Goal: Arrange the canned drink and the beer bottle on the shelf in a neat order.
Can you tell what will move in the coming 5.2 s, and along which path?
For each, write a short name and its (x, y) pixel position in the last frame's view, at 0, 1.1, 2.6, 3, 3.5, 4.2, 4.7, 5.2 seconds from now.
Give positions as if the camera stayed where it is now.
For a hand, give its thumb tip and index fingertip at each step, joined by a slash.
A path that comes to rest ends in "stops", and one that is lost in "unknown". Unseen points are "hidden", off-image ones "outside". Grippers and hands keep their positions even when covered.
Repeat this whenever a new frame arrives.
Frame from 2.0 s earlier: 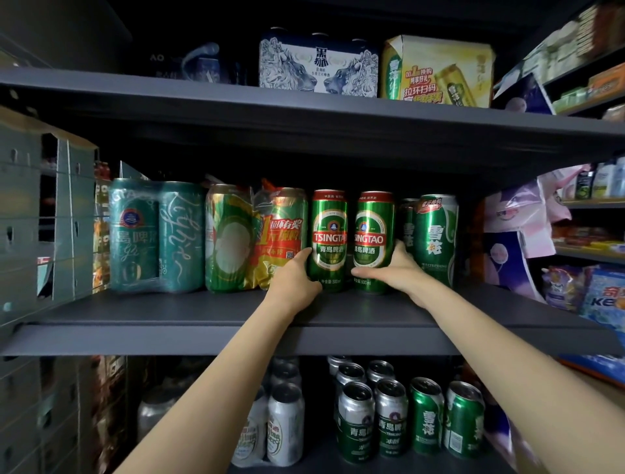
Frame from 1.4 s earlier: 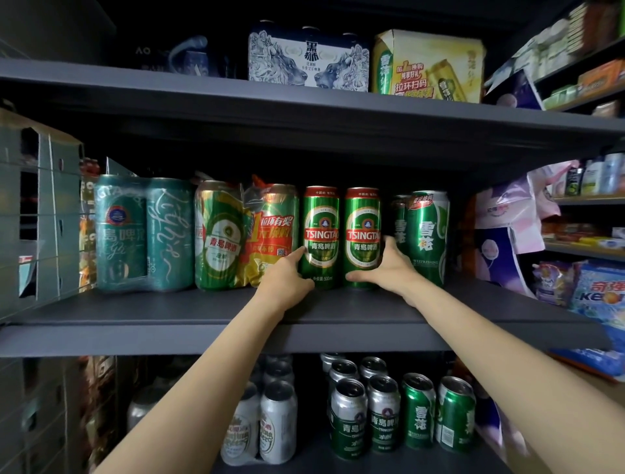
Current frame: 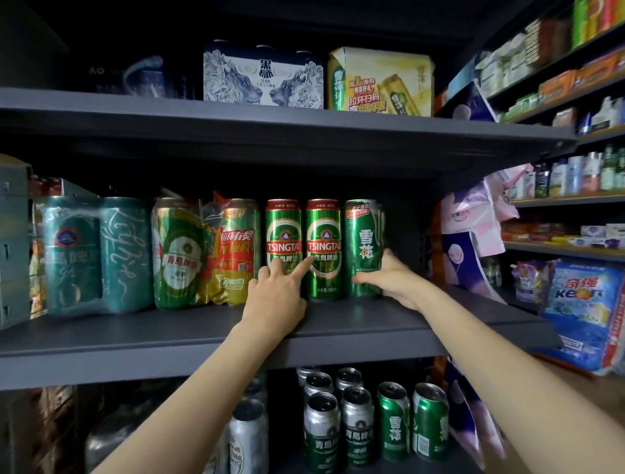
left hand: (299, 289)/(309, 245) (302, 270)/(310, 232) (316, 288)/(328, 256) (312, 291)/(323, 259) (300, 293)/(309, 268) outside/(257, 425) outside/(257, 411) outside/(256, 411)
right hand: (344, 280)/(371, 251) (387, 256)/(397, 237) (388, 279)/(421, 250) (358, 280)/(420, 238) (377, 302)/(417, 248) (311, 448)/(311, 364) (298, 451)/(303, 374) (313, 446)/(308, 389)

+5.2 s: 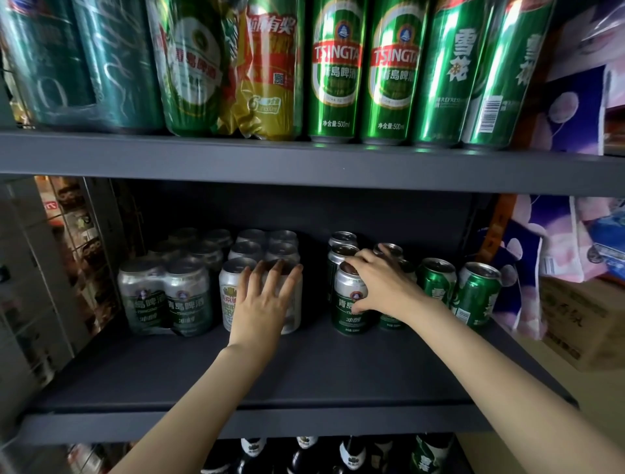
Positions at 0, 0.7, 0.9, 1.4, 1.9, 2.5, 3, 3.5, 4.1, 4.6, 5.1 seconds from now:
short green Snow beer can: (436, 283) (436, 283) (436, 283) (436, 283) (429, 297) (413, 264) stops
short green Snow beer can: (476, 294) (476, 294) (476, 294) (476, 294) (476, 294) (479, 303) (462, 325) (443, 322) (424, 299) stops
left hand: (277, 332)/(289, 269) (277, 334)/(289, 269) (275, 335)/(289, 270) (272, 337)/(287, 271) (290, 301)/(298, 253) (264, 331)/(284, 278) (264, 324)/(284, 274) (264, 333)/(283, 277) (264, 341)/(283, 280) (287, 306)/(294, 256) (282, 310)/(293, 259)
right hand: (349, 305)/(345, 254) (398, 308)/(390, 240) (390, 312)/(376, 242) (399, 310)/(384, 236) (434, 293)/(427, 260) (477, 307)/(472, 273) (447, 323)/(474, 290) (448, 330)/(433, 287) (432, 303)/(419, 267) (427, 301)/(421, 268) (428, 281)/(426, 262)

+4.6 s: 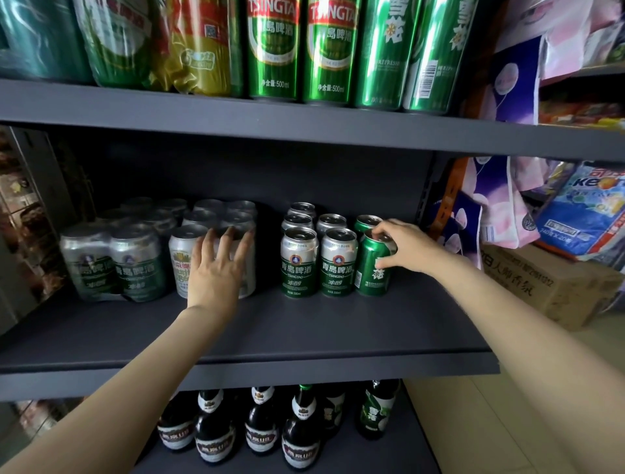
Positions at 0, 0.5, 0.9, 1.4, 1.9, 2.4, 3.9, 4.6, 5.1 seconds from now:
green Snow beer bottle: (377, 406) (377, 406) (377, 406) (377, 406) (377, 406) (377, 386) (373, 408) (391, 381) (386, 370)
green Snow beer bottle: (332, 409) (332, 409) (332, 409) (332, 409) (332, 409) (344, 399) (336, 388) stops
left hand: (239, 271)/(245, 222) (235, 276)/(245, 226) (245, 326)/(249, 295) (323, 436)/(336, 419) (343, 465)/(351, 427) (382, 426)/(352, 387) (383, 429)/(359, 394) (400, 393)/(373, 366) (348, 449)/(353, 430)
right hand: (375, 266)/(371, 235) (376, 247)/(376, 229) (317, 303)/(320, 283) (386, 378)/(392, 376) (387, 429)/(405, 388) (368, 421)/(379, 384) (362, 366)/(373, 337) (384, 428)/(384, 385) (365, 413)/(387, 391)

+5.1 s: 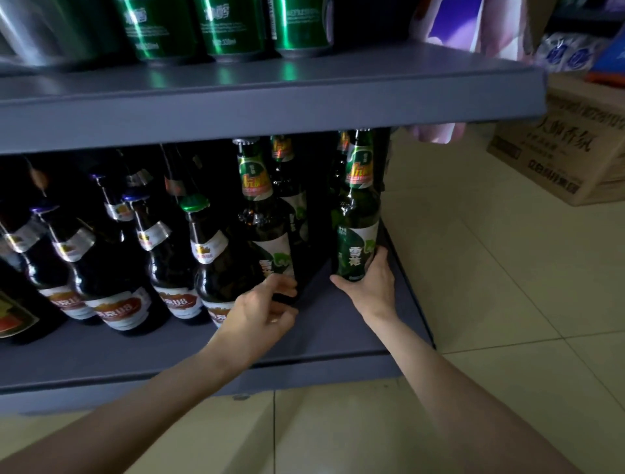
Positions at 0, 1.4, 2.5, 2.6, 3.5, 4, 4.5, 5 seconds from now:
green Snow beer bottle: (266, 227) (282, 273) (150, 337) (119, 332) (113, 298) (240, 284) (311, 227) (303, 217)
green Snow beer bottle: (289, 195) (289, 195) (289, 195) (287, 200) (292, 193) (279, 175) stops
left hand: (290, 307)/(298, 284) (235, 296)/(211, 267) (229, 339)/(208, 269) (220, 343)/(195, 263) (210, 320)/(194, 248) (291, 306)/(278, 233) (332, 247)/(319, 190) (322, 237)/(311, 185)
right hand: (331, 275)/(365, 251) (282, 330)/(293, 279) (278, 257)/(306, 224) (268, 240)/(304, 213) (275, 228)/(316, 208) (350, 309)/(362, 299) (334, 287)/(363, 263) (334, 282)/(362, 267)

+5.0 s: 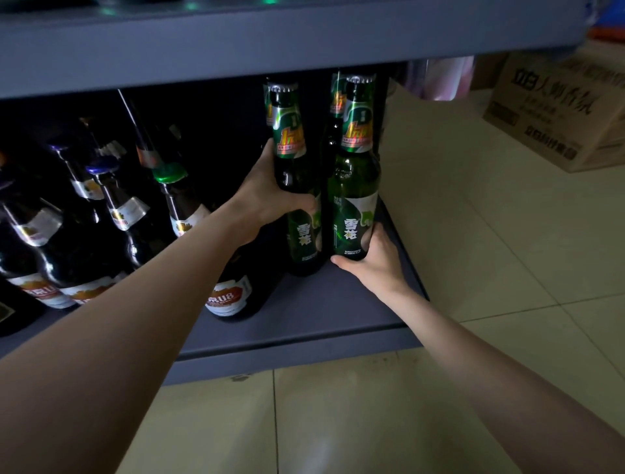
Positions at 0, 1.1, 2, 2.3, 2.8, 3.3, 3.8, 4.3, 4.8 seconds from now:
green Snow beer bottle: (353, 178) (354, 179) (359, 189) stops
green Snow beer bottle: (297, 186) (291, 189) (289, 196) stops
brown Yanjing bottle with green cap: (210, 246) (210, 246) (210, 246) (217, 250) (225, 240) (228, 229) (238, 211) (205, 206) (205, 206)
brown Yanjing bottle with blue cap: (140, 230) (140, 230) (140, 230) (141, 245) (146, 241) (133, 268) (91, 296) (80, 293) (26, 315)
tall brown bottle with yellow label: (154, 166) (154, 166) (154, 166) (154, 166) (154, 166) (154, 166) (154, 166) (154, 166) (158, 202)
left hand: (318, 209)/(304, 151) (318, 263)/(278, 233) (158, 294)/(146, 284) (168, 288)/(135, 257) (190, 265)/(132, 239) (186, 288)/(129, 264) (162, 317)/(104, 287) (157, 315)/(101, 281) (128, 335)/(69, 297)
right hand: (332, 257)/(360, 241) (334, 256)/(366, 235) (208, 320)/(245, 264) (197, 303)/(243, 257) (207, 295)/(255, 258) (214, 279)/(257, 250) (225, 256)/(271, 227) (183, 250)/(203, 241) (128, 197)/(178, 135)

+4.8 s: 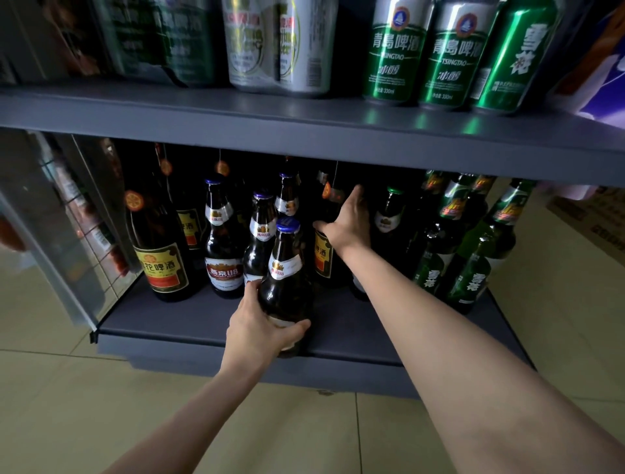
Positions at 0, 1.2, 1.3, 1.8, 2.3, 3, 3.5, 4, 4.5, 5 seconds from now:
brown Yanjing bottle with blue cap: (284, 288) (339, 247) (339, 245) (330, 243) stops
tall brown bottle with yellow label: (330, 227) (390, 260) (386, 257) (340, 263) (245, 267) (182, 245) (184, 242) (178, 248) (171, 249) (169, 250)
brown Yanjing bottle with blue cap: (260, 246) (260, 246) (260, 246) (260, 246) (261, 250) (264, 256) (294, 265) (287, 263) stops
brown Yanjing bottle with blue cap: (223, 241) (223, 241) (223, 241) (223, 241) (223, 241) (223, 241) (223, 241) (225, 238) (236, 251) (239, 273)
left hand: (309, 323)/(276, 283) (351, 272)/(319, 251) (350, 270)/(318, 248) (342, 338)/(327, 282) (273, 322)/(239, 287) (213, 294)/(175, 260) (214, 293)/(174, 258) (206, 300)/(170, 259) (196, 304)/(163, 262) (195, 306)/(160, 258)
right hand: (314, 219)/(358, 183) (373, 275)/(396, 223) (369, 270)/(392, 221) (323, 284)/(346, 226) (217, 297)/(244, 231) (243, 269)/(282, 228) (274, 283)/(308, 245) (208, 246)/(229, 204) (196, 256)/(240, 224) (197, 286)/(237, 246)

